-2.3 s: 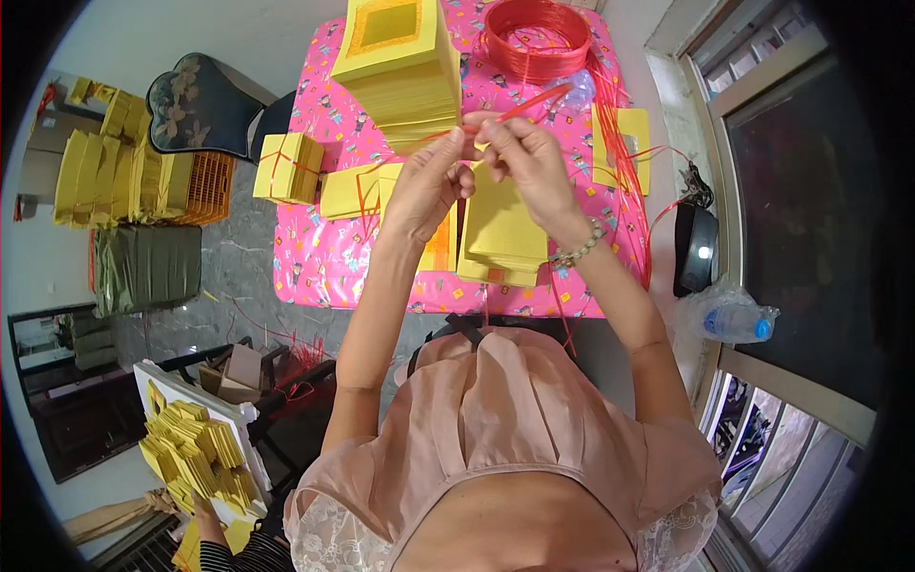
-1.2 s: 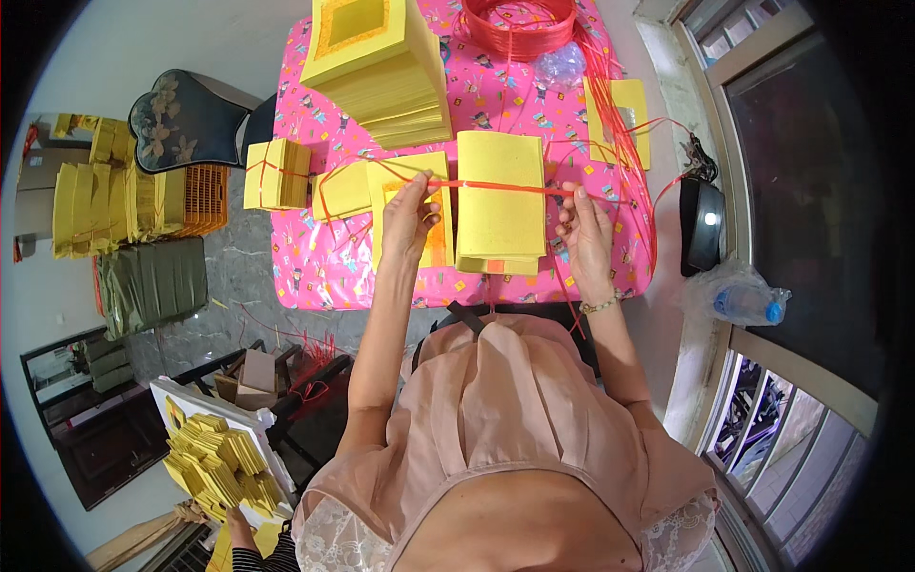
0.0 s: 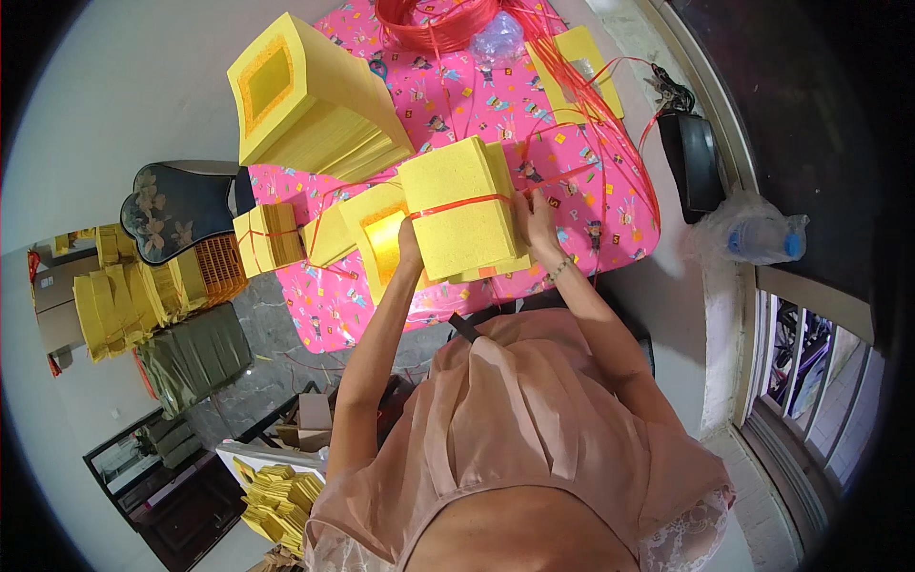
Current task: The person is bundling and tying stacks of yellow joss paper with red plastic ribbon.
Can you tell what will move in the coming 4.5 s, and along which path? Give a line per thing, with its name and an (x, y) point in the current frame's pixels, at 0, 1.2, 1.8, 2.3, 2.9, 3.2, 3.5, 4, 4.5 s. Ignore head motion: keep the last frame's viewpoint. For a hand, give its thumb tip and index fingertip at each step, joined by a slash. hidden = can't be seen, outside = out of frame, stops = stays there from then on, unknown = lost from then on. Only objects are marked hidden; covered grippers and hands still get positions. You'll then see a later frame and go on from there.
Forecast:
stack of folded yellow joss paper: (460, 210) (428, 241) (436, 216) (431, 209) (435, 209) (448, 200) (449, 198) (453, 193) (444, 194)
length of red plastic ribbon: (460, 203) (456, 272) (386, 192) (429, 211) (422, 155) (440, 152) stops
left hand: (423, 214)/(437, 214) (413, 205)/(426, 194) (388, 193)/(405, 188) (449, 214)/(448, 202) (446, 157)/(443, 147) stops
right hand: (515, 192)/(517, 201) (507, 174)/(498, 179) (457, 119)/(451, 128) (433, 131)/(428, 138) (429, 155)/(423, 146) (469, 141)/(485, 131) (470, 146)/(488, 133) (473, 139)/(487, 137) (455, 131)/(465, 131)

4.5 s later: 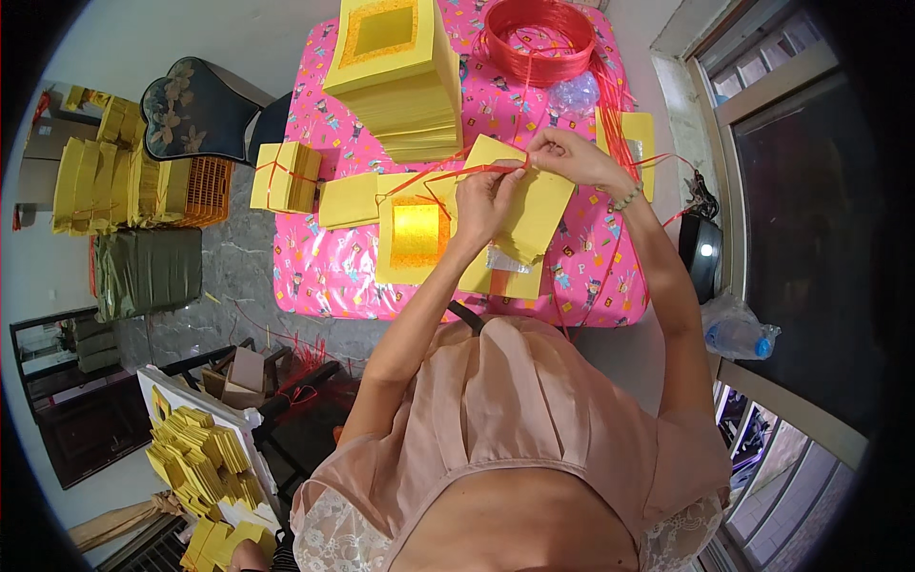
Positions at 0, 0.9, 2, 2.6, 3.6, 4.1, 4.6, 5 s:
stack of folded yellow joss paper: (522, 204) (512, 205) (517, 205) (510, 200) (516, 201) (515, 201) (502, 205) (495, 206)
length of red plastic ribbon: (512, 169) (511, 195) (503, 203) (490, 199) (508, 198) (504, 205) (497, 204) (490, 205)
left hand: (518, 172)/(518, 165) (499, 209)/(503, 202) (489, 209)/(494, 205) (484, 201)/(487, 199) (490, 210)/(502, 202) (493, 203)/(496, 198) (469, 166)/(470, 170) (446, 155)/(452, 159)
right hand: (529, 156)/(533, 160) (529, 145)/(540, 155) (561, 245)/(555, 250) (583, 261)/(580, 259) (585, 220)/(561, 218) (581, 236)/(575, 242) (549, 247)/(545, 250) (540, 231)/(537, 232)

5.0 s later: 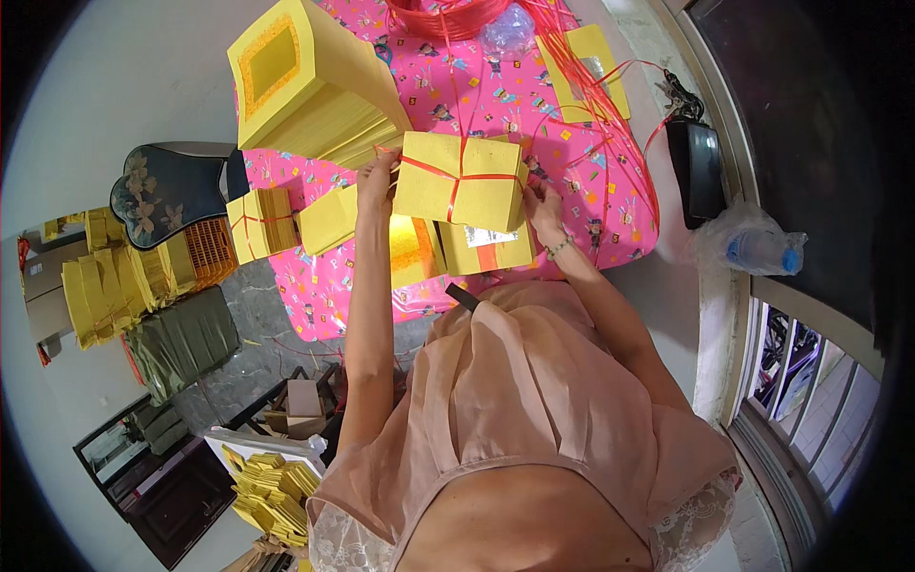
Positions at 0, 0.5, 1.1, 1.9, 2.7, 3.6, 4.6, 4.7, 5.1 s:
stack of folded yellow joss paper: (460, 180) (455, 186) (433, 195) (469, 183) stops
length of red plastic ribbon: (459, 179) (443, 185) (424, 190) (463, 174) (446, 168) (470, 153) (477, 150) (480, 152) (469, 169)
left hand: (393, 148)/(401, 150) (397, 156)/(407, 154) (355, 193)/(366, 184) (388, 213)/(396, 212) (441, 155)/(436, 157) (474, 147)/(494, 160) (474, 156)/(472, 140) (473, 155)/(474, 138) (458, 176)/(458, 168)
right hand: (522, 185)/(520, 186) (526, 183)/(524, 174) (506, 127)/(493, 116) (508, 114)/(497, 110) (435, 140)/(442, 141) (488, 147)/(492, 138) (491, 125)/(486, 130) (486, 135)/(484, 141) (515, 138)/(526, 135)

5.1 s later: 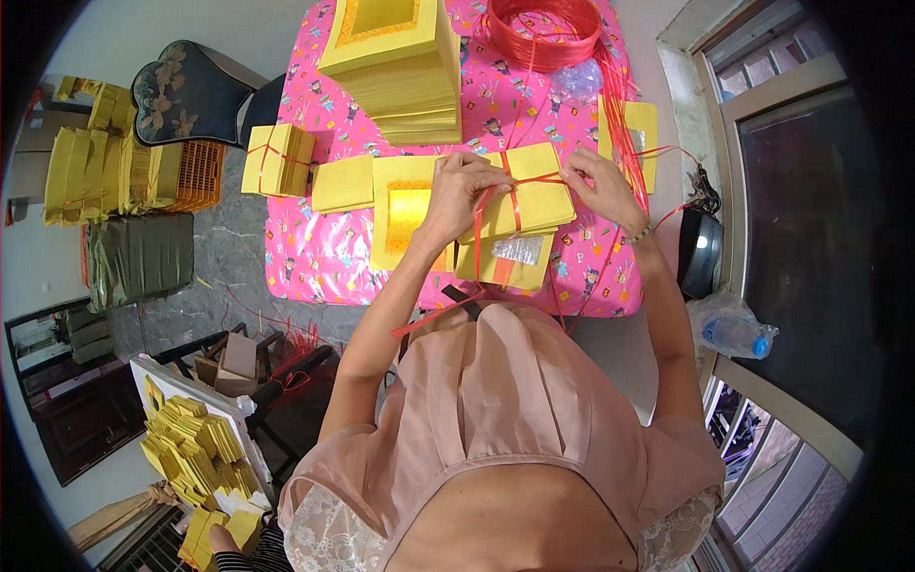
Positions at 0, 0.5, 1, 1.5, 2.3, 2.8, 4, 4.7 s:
length of red plastic ribbon: (515, 183) (524, 182) (533, 174) (522, 168) (525, 173) (524, 190) (513, 189) (507, 193)
left hand: (506, 185)/(508, 178) (514, 170)/(531, 172) (528, 160)/(530, 157) (538, 186)/(538, 184) (533, 176)/(538, 175) (521, 187)/(525, 184) (496, 193)/(498, 185) (443, 189)/(428, 179)
right hand: (564, 172)/(572, 173) (567, 177)/(575, 179) (558, 170)/(562, 170) (542, 159)/(539, 159) (543, 198)/(555, 194) (533, 186)/(535, 181) (564, 181)/(569, 176) (545, 187)/(543, 171)

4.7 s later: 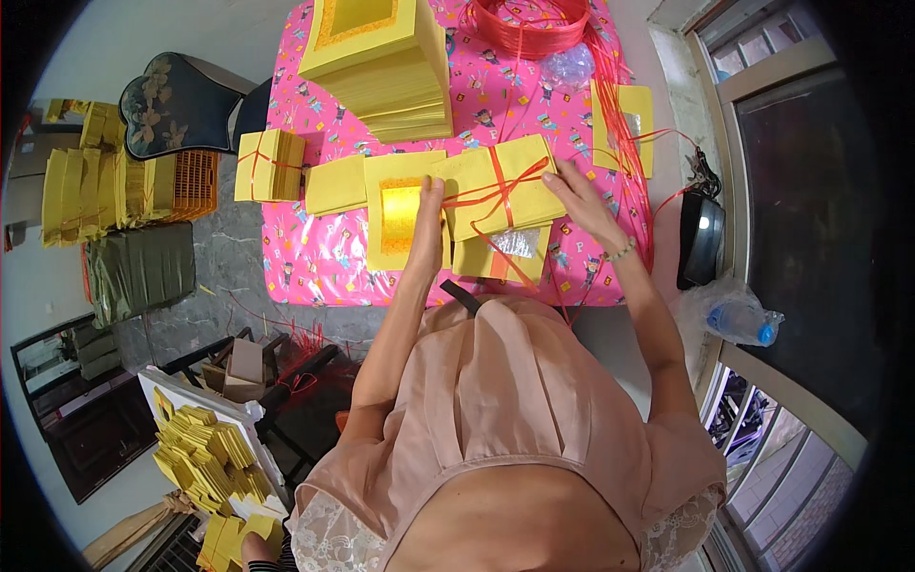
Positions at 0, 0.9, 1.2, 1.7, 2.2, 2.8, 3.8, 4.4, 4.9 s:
stack of folded yellow joss paper: (497, 187) (496, 206) (502, 205) (501, 207) (498, 206) (500, 209) (499, 206) (498, 206) (492, 191)
length of red plastic ribbon: (503, 186) (499, 204) (504, 203) (504, 205) (502, 205) (504, 208) (503, 206) (502, 205) (491, 162)
left hand: (438, 184)/(423, 174) (481, 251)/(432, 219) (483, 240)/(442, 213) (490, 239)/(441, 213) (491, 241)/(436, 213) (495, 243)/(445, 213) (480, 225)/(443, 206) (486, 228)/(448, 204) (388, 214)/(422, 188)
right hand: (542, 179)/(539, 162) (539, 248)/(564, 216) (548, 235)/(559, 220) (549, 237)/(561, 230) (544, 230)/(563, 212) (539, 240)/(545, 222) (540, 228)/(542, 211) (550, 217)/(547, 201) (543, 241)/(565, 191)

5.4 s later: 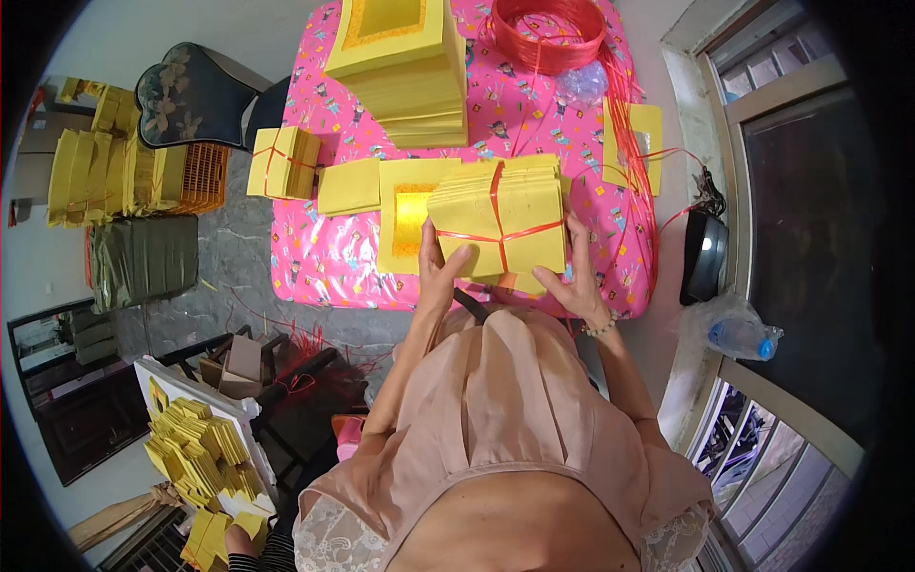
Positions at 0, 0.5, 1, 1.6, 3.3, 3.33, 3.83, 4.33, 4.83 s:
stack of folded yellow joss paper: (497, 217) (509, 221) (506, 222) (506, 221) (505, 197) (499, 195) (359, 251) (283, 245) (274, 232)
length of red plastic ribbon: (500, 236) (510, 218) (507, 219) (507, 218) (526, 196) (521, 194) (365, 255) (277, 242) (263, 232)
left hand: (463, 244)/(444, 204) (489, 275)/(458, 235) (478, 251)/(446, 233) (483, 243)/(455, 224) (421, 189)/(431, 161) (430, 207)/(423, 164) (355, 295)/(356, 259) (271, 277)/(285, 267) (255, 259)/(275, 250)
right hand: (537, 269)/(562, 212) (541, 276)/(557, 236) (555, 252)/(571, 231) (548, 254)/(559, 234) (542, 231)/(552, 208) (541, 223)/(548, 204) (362, 218)/(360, 184) (517, 226)/(508, 210) (552, 260)/(547, 245)

